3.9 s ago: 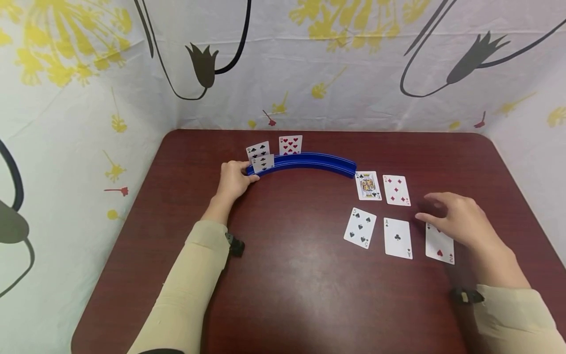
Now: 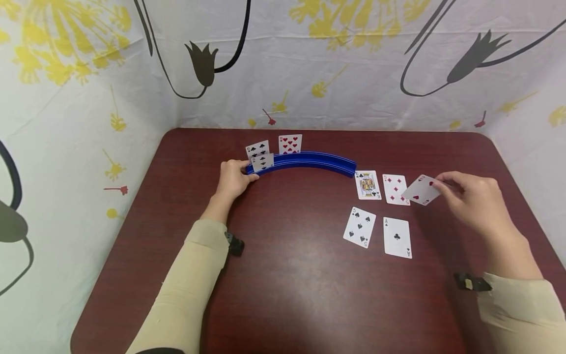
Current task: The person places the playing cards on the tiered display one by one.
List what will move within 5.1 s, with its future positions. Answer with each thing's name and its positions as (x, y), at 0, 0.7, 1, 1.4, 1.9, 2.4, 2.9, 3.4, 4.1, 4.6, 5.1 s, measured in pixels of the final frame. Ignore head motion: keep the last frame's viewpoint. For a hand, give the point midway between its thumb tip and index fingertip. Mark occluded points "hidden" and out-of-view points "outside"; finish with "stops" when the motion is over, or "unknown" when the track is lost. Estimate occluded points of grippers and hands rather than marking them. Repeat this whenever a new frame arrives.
two of hearts playing card: (423, 191) (404, 178) (397, 175) (390, 172) (379, 171) (366, 170) (356, 168) (346, 164) (338, 158) (331, 156) (321, 156)
right hand: (441, 183) (421, 170) (413, 167) (404, 165) (392, 164) (378, 162) (369, 159) (359, 155) (351, 149) (344, 148) (333, 149)

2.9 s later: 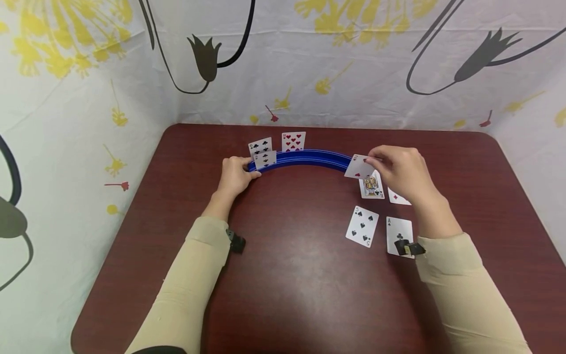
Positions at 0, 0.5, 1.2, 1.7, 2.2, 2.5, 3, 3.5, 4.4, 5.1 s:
two of hearts playing card: (360, 167) (351, 164) (342, 158) (336, 155) (325, 155) (321, 156) (314, 156) (310, 154) (300, 152) (295, 153)
right hand: (374, 159) (364, 154) (356, 148) (349, 147) (337, 147) (332, 148) (325, 148) (321, 146) (310, 144) (304, 145)

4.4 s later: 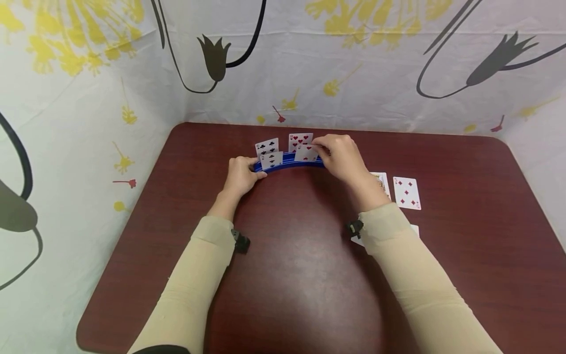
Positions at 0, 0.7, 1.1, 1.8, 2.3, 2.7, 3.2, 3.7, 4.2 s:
right hand: (317, 145) (311, 146) (312, 148) (323, 147) (339, 144) (351, 145) (366, 148) (378, 151) (389, 159)

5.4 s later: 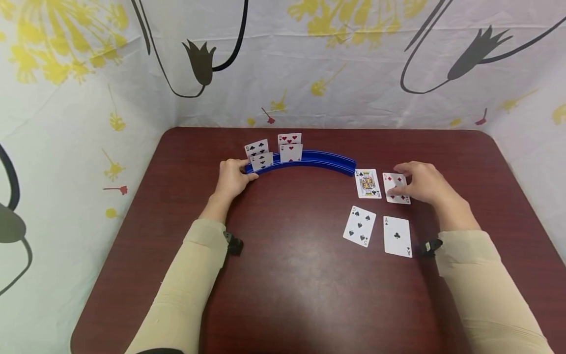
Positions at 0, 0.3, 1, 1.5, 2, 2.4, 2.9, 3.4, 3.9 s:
five of diamonds playing card: (396, 188) (396, 187) (396, 185) (399, 183) (398, 168) (394, 161) (386, 157) (378, 151) (369, 148)
right hand: (397, 181) (398, 187) (400, 186) (407, 176) (411, 162) (408, 155) (400, 149) (392, 143) (383, 140)

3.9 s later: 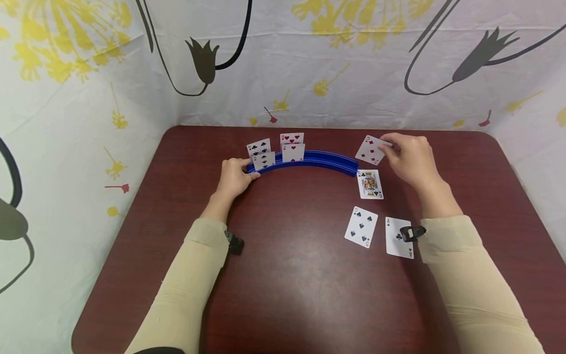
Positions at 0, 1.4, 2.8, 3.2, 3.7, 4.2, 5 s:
five of diamonds playing card: (372, 150) (343, 144) (326, 144) stops
right hand: (386, 141) (355, 135) (337, 136) (337, 136) (352, 139) (366, 145) (380, 156)

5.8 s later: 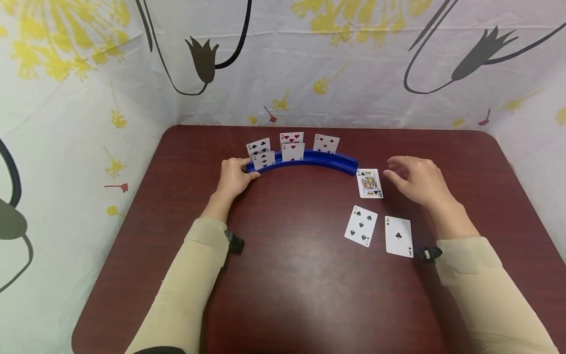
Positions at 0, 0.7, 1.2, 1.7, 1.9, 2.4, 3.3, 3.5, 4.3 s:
ace of clubs playing card: (399, 236) (399, 236) (399, 236) (399, 236) (399, 236) (399, 236) (399, 233) (398, 225) (404, 186)
right hand: (392, 167) (401, 182) (407, 193) (405, 206) (404, 211) (405, 228) (408, 231) (409, 219) (423, 185)

